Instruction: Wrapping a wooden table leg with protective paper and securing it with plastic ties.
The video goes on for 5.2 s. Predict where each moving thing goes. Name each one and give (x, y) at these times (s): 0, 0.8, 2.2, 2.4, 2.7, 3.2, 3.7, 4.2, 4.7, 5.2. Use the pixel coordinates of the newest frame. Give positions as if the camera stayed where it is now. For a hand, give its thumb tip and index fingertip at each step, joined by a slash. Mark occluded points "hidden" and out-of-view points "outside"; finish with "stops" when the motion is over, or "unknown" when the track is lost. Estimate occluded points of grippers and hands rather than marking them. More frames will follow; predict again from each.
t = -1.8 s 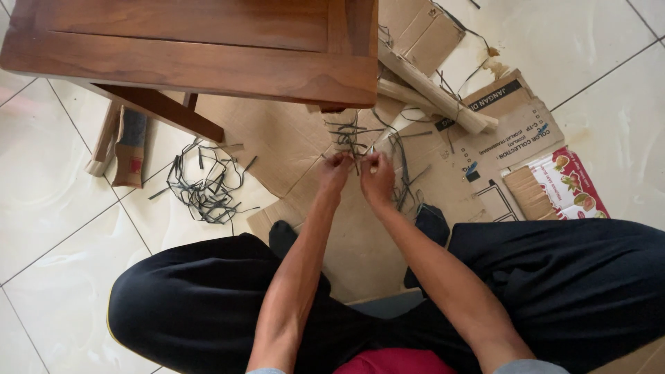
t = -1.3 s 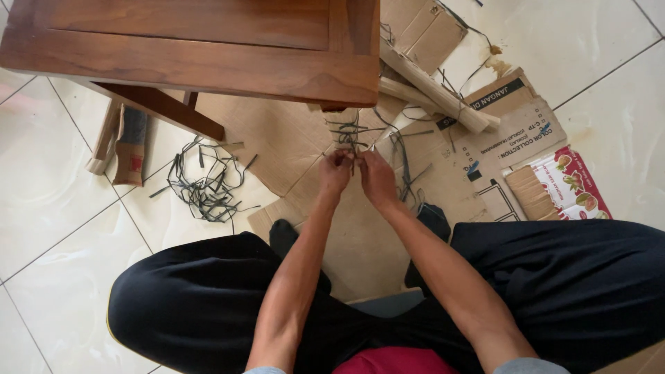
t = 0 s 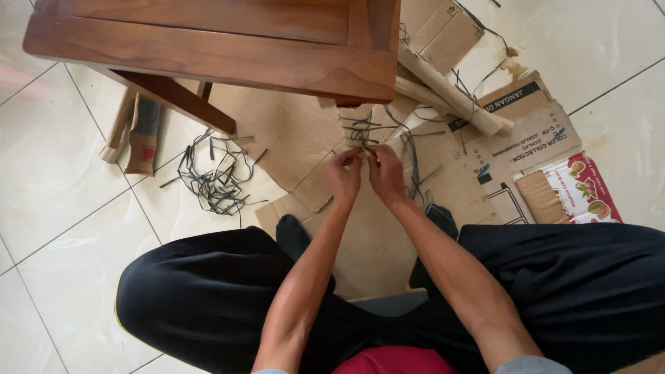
black plastic tie: hidden hidden (398, 176) (397, 156) (378, 153) (357, 167) (355, 163) (352, 166) (348, 161) (346, 161)
right hand: (367, 149)/(365, 151) (378, 142)/(375, 145) (399, 162)/(404, 166) (404, 149)/(406, 152) (378, 142)/(376, 136) (385, 146)/(388, 145) (384, 157)/(380, 158) (364, 175)/(365, 176) (359, 166)/(357, 161) (354, 167)/(347, 164)

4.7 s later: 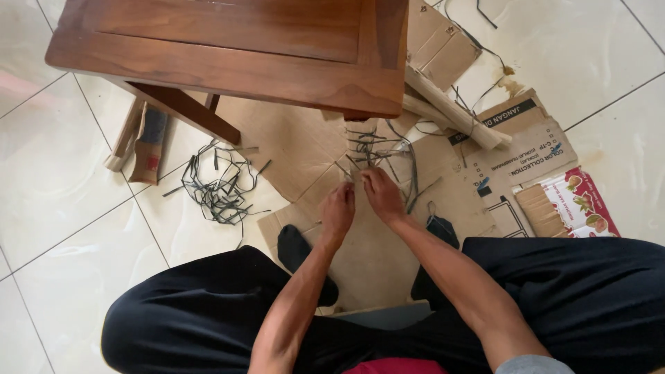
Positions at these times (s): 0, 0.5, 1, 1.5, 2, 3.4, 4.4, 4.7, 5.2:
black plastic tie: (353, 173) (352, 174) (357, 170) (360, 175) (359, 173) (360, 165) stops
left hand: (350, 192)/(351, 188) (358, 185)/(356, 183) (353, 177)/(352, 177) (353, 180)/(356, 176) (353, 180)/(357, 173) (343, 171)/(343, 177) (336, 164)/(336, 169) (356, 171)/(354, 170) (359, 167)/(360, 169)
right hand: (365, 178)/(363, 173) (360, 179)/(353, 176) (362, 175)/(361, 177) (364, 179)/(365, 178) (362, 177)/(363, 176) (380, 161)/(381, 166) (369, 166)/(374, 158) (374, 164)/(373, 168) (374, 162)/(373, 164)

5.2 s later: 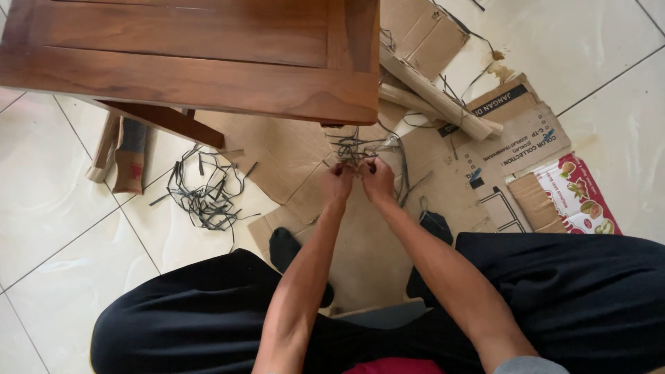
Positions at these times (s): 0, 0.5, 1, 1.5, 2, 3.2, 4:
left hand: (348, 167)/(350, 169) (349, 166)/(352, 169) (349, 168)/(350, 169) (354, 169)/(352, 168) (349, 170)/(350, 176) (347, 171)/(348, 169) (339, 166)/(337, 164)
right hand: (363, 163)/(362, 164) (355, 174)/(349, 178) (359, 167)/(360, 165) (359, 165)/(362, 163) (354, 167)/(353, 167) (360, 162)/(357, 166) (367, 157)/(366, 165)

